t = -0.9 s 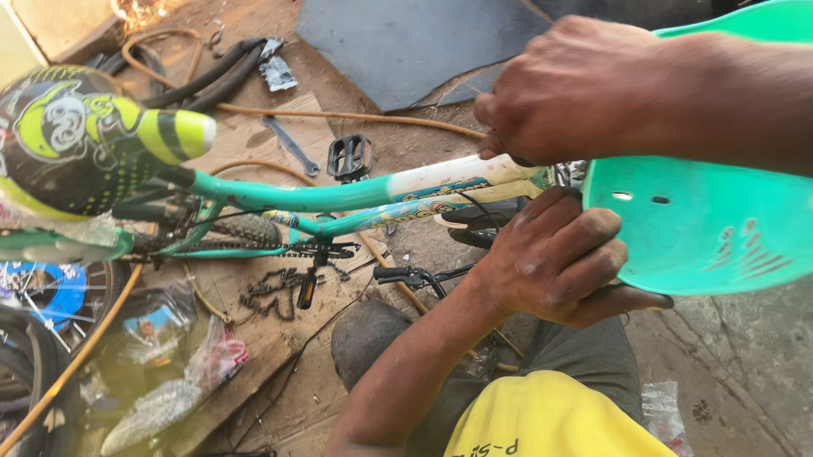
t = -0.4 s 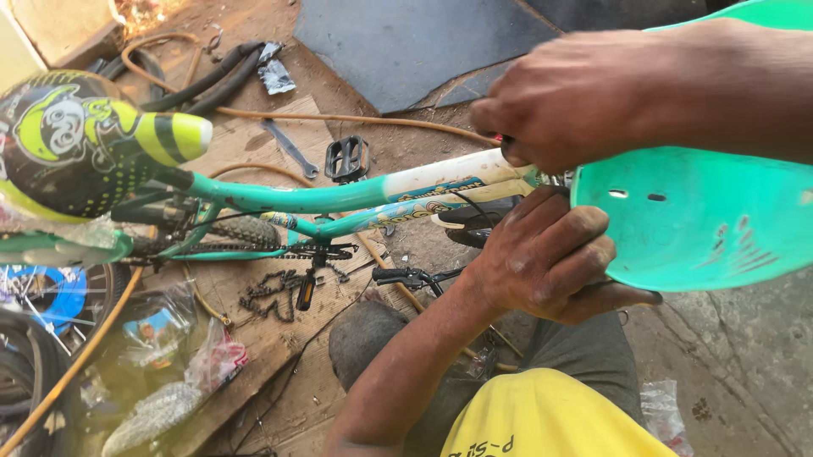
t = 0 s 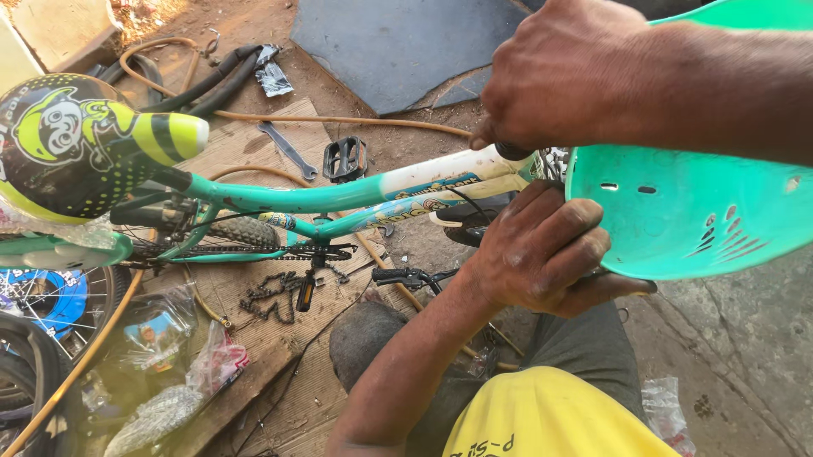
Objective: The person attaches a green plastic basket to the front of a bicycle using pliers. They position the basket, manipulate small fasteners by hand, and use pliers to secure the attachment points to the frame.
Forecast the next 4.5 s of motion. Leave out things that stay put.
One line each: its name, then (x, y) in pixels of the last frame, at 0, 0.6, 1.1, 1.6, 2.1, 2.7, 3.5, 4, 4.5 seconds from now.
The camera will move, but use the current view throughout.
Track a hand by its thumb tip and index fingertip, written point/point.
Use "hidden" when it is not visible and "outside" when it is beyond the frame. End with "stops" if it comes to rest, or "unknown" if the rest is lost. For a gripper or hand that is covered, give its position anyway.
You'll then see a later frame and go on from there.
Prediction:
green plastic basket: (692, 175) (688, 175) (701, 188) (694, 184) (692, 178) (697, 178) (704, 180) (681, 196) (681, 196)
red-handled pliers: (508, 146) (493, 131) (506, 139) hidden hidden (507, 140) hidden hidden hidden
left hand: (645, 296)/(602, 243) (644, 297)/(602, 244) (645, 301)/(605, 248) (642, 300)/(601, 247) (645, 298)/(601, 246) (652, 299)/(607, 249) (647, 304)/(605, 248) (522, 179)/(512, 168) unknown
right hand: (528, 145)/(521, 133) (506, 160)/(531, 128) (580, 135)/(566, 132) (541, 140)/(541, 130) (522, 140)/(523, 134) (544, 154)/(548, 135) (549, 161)/(555, 140) (652, 389)/(628, 358) (516, 300)/(515, 286)

